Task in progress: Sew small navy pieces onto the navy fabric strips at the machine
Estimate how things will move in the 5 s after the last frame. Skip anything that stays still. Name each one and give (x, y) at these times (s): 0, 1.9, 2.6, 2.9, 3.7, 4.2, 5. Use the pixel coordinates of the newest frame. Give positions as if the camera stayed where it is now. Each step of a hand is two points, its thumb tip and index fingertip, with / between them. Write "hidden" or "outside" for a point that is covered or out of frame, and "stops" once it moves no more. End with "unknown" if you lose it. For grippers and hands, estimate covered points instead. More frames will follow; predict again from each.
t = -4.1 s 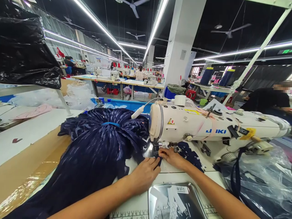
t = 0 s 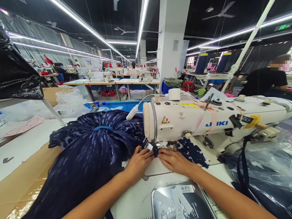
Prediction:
navy fabric strip: (153, 151) (152, 150) (152, 150) (153, 150) (142, 148) hidden hidden
navy fabric strip: hidden hidden hidden hidden hidden (133, 195) (159, 159)
left hand: (149, 162)/(155, 160) (145, 151)/(151, 146) (144, 151)/(150, 148) (145, 150)/(153, 144) (135, 160)/(139, 157) (124, 182)/(129, 189) (158, 160)/(159, 168)
right hand: (162, 159)/(157, 158) (160, 149)/(157, 150) (162, 152)/(157, 152) (163, 151)/(156, 150) (165, 155)/(158, 153) (132, 144)/(133, 134) (173, 145)/(173, 148)

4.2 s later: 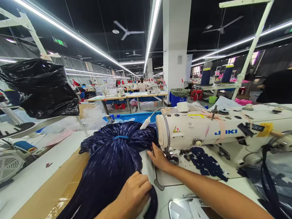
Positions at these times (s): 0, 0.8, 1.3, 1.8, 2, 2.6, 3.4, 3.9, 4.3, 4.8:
navy fabric strip: (153, 198) (174, 166) (170, 166) (171, 168) (171, 167) (170, 166) (170, 163) (170, 161) (168, 160) (166, 160)
small navy fabric piece: hidden (186, 156) (183, 167) (172, 162) (171, 161) (171, 162) (170, 159) stops
left hand: (144, 185)/(149, 192) (173, 168)/(174, 175) (168, 182)/(177, 176) (171, 183)/(174, 176) (170, 181)/(173, 180) (170, 178)/(174, 178) (172, 172)/(174, 171) (172, 168)/(173, 168) (168, 169)/(172, 169) (163, 168)/(171, 166)
right hand: (148, 151)/(148, 142) (188, 154)/(187, 157) (185, 168)/(184, 166) (175, 164)/(174, 168) (175, 165)/(175, 168) (176, 169)/(172, 170) (181, 165)/(170, 161) (181, 163)/(170, 159) (177, 163)/(171, 160) (177, 165)/(170, 166)

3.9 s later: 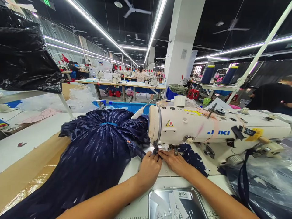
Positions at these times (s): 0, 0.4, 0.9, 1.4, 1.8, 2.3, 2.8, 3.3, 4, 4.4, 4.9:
navy fabric strip: (156, 155) (154, 154) (153, 154) (153, 153) (154, 153) (153, 153) (151, 151) (152, 152) (152, 151) (151, 150) hidden
left hand: (157, 161)/(158, 161) (153, 162)/(157, 162) (148, 161)/(156, 160) (148, 164)/(155, 160) (147, 163)/(155, 160) (144, 159)/(155, 156) (147, 154)/(147, 154) (146, 152)/(151, 148) (145, 151)/(152, 147) (149, 150)/(151, 147) (108, 167)/(117, 164)
right hand: (166, 157)/(157, 153) (163, 157)/(157, 153) (162, 159)/(156, 159) (161, 161)/(156, 160) (161, 161)/(156, 159) (160, 161)/(156, 155) (160, 149)/(158, 150) (161, 152)/(158, 152) (161, 154)/(159, 154) (162, 153)/(158, 153) (139, 171)/(133, 163)

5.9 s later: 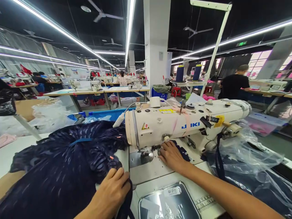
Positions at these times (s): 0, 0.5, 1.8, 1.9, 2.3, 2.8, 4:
navy fabric strip: (129, 190) (142, 168) (144, 169) (144, 169) (145, 164) (145, 163) (140, 159)
small navy fabric piece: (160, 151) (153, 159) (145, 161) (144, 162) (144, 159) stops
left hand: (128, 182)/(127, 191) (138, 175)/(139, 182) (138, 186)/(146, 182) (139, 185)/(146, 180) (144, 177)/(148, 172) (143, 173)/(148, 170) (136, 170)/(145, 166)
right hand: (160, 155)/(160, 155) (157, 160)/(156, 159) (148, 164)/(147, 168) (149, 167)/(146, 170) (154, 162)/(145, 162) (155, 162)/(145, 160) (150, 164)/(144, 165)

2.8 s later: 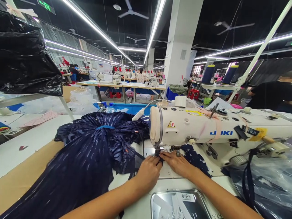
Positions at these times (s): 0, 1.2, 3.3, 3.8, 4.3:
navy fabric strip: (158, 158) (155, 154) stops
left hand: (156, 168)/(161, 166) (150, 163)/(158, 161) (147, 157)/(150, 151) (147, 154)/(153, 150) (148, 153)/(154, 147)
right hand: (168, 160)/(158, 155) (164, 161)/(158, 160) (165, 154)/(158, 155) (162, 156)/(160, 154) (162, 155)/(160, 153)

